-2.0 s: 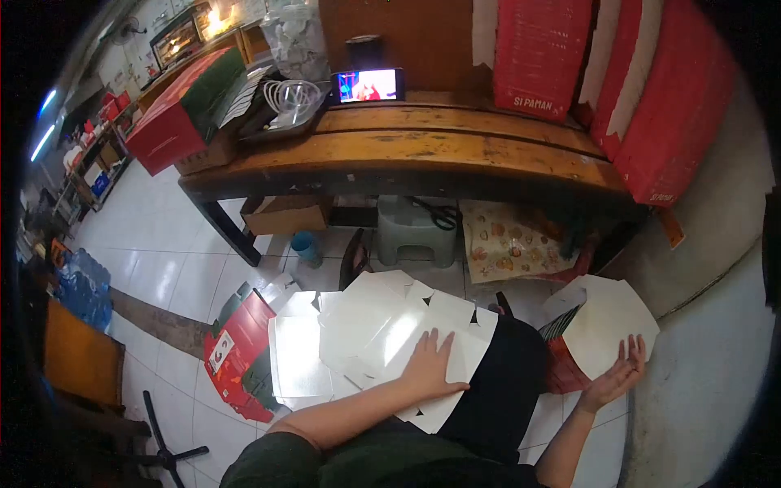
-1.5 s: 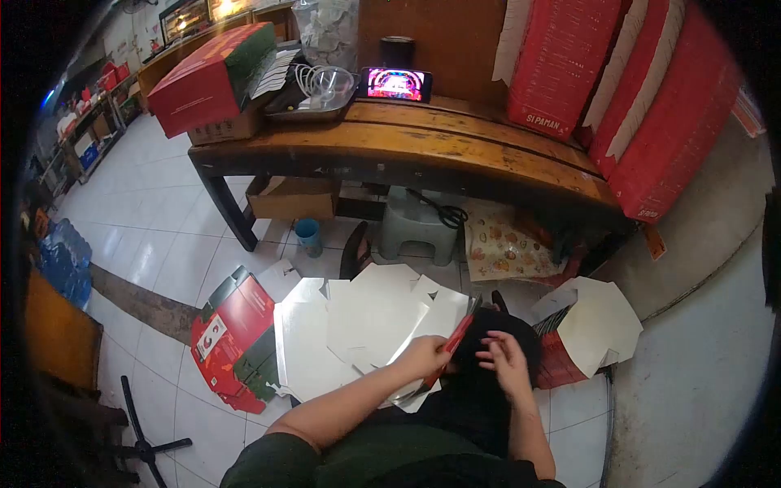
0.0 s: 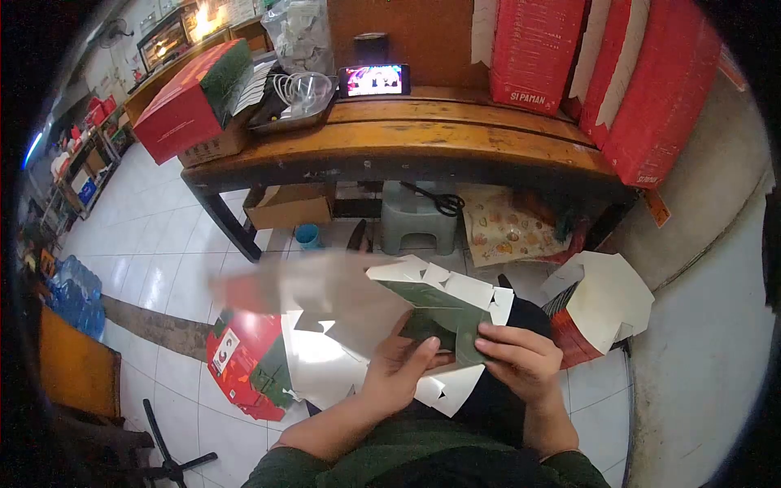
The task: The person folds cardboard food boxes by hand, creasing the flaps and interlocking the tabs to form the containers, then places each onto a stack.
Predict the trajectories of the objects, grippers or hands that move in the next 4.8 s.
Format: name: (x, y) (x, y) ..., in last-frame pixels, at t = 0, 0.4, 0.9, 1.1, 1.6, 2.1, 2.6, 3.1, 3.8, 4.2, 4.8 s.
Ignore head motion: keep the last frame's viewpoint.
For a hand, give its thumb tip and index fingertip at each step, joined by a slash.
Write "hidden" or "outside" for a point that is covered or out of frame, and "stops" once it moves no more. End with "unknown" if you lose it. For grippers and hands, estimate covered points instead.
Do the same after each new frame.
red and green cardboard food box: (390, 311) (420, 295) (501, 317) (500, 316) (476, 312) (498, 325) (448, 285) (436, 328) (435, 301) (444, 327) (486, 307)
left hand: (429, 343)/(435, 312) (455, 354)/(470, 334) (458, 357)/(461, 342) (455, 352)/(458, 331) (457, 357)/(465, 328) (446, 361)/(452, 344) (409, 315)/(427, 282) (435, 333)/(447, 315) (438, 352)/(449, 339) (442, 358)/(449, 317) (454, 355)/(470, 348)
right hand: (485, 363)/(484, 345) (477, 364)/(483, 353) (503, 328)/(512, 301) (496, 331)/(507, 298) (482, 347)/(490, 330) (536, 302)/(537, 274) (468, 372)/(471, 348) (475, 367)/(478, 338) (481, 341)/(491, 313) (474, 338)/(479, 325) (535, 355)/(548, 323)

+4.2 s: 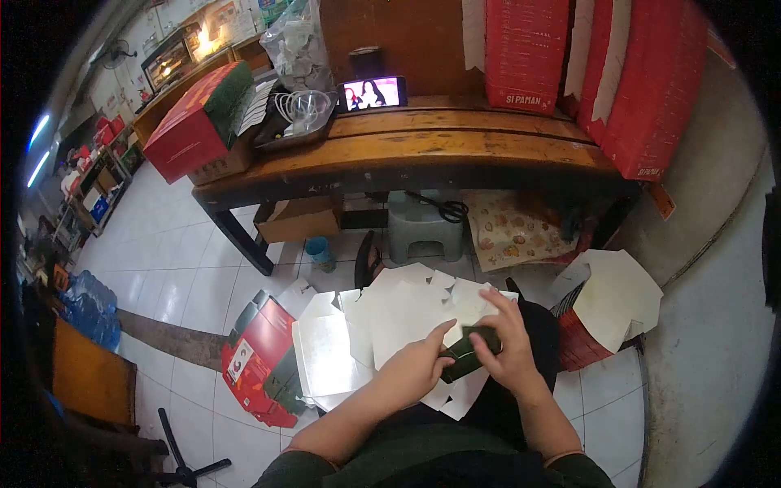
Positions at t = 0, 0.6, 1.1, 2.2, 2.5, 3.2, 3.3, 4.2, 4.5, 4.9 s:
red and green cardboard food box: (442, 329) (482, 308) (647, 271) (619, 293) (619, 293) (616, 289) (612, 294) stops
red and green cardboard food box: (428, 312) (428, 312) (428, 312) (428, 312) (428, 312) (428, 312) (428, 312) (417, 319) (401, 303) (379, 329)
left hand: (445, 361)/(451, 321) (454, 357)/(469, 349) (572, 318)/(594, 298) (576, 304)/(584, 296) (582, 286)/(594, 272) (587, 280)/(578, 269) (568, 288)/(559, 264) (460, 324)/(467, 308) (458, 365)/(474, 332) (353, 312)/(403, 298)
right hand: (475, 340)/(479, 327) (537, 356)/(549, 323) (628, 332)/(637, 329) (636, 331)/(636, 312) (635, 335)/(637, 316) (632, 329)/(637, 313) (638, 331)/(638, 315) (523, 321)/(521, 293) (477, 323)/(476, 275) (457, 383)/(439, 374)

